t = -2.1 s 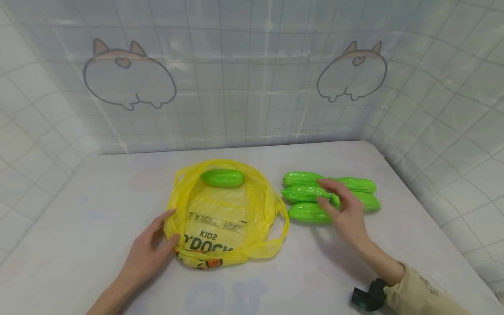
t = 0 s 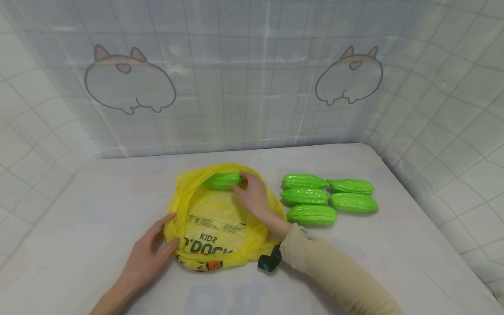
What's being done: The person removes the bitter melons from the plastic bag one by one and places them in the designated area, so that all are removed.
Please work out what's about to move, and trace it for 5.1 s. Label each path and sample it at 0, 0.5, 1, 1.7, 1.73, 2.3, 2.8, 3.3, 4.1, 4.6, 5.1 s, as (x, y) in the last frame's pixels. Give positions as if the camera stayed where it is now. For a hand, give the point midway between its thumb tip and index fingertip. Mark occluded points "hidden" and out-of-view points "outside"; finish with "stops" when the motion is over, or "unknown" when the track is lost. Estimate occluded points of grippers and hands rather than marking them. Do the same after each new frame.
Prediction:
green bitter melon: (222, 181) (222, 181) (222, 182) (221, 185) (220, 185) (226, 189) (227, 194) (233, 195) (243, 200) (250, 201) (267, 202)
right hand: (229, 179) (228, 179) (228, 180) (228, 183) (228, 183) (234, 186) (237, 192) (244, 194) (255, 199) (262, 200) (281, 203)

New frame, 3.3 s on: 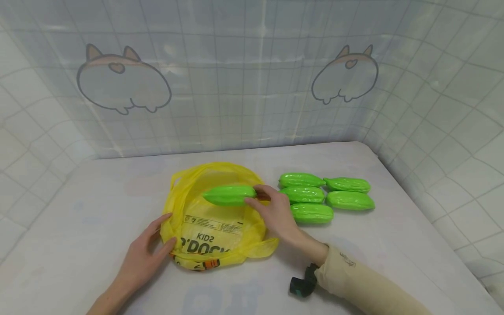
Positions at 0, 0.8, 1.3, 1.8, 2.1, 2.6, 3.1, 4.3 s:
green bitter melon: (230, 195) (240, 200) (247, 201) (264, 202) (279, 202) (304, 204) (328, 207) (361, 218)
right hand: (242, 194) (252, 199) (259, 200) (278, 203) (293, 204) (320, 207) (346, 211) (377, 220)

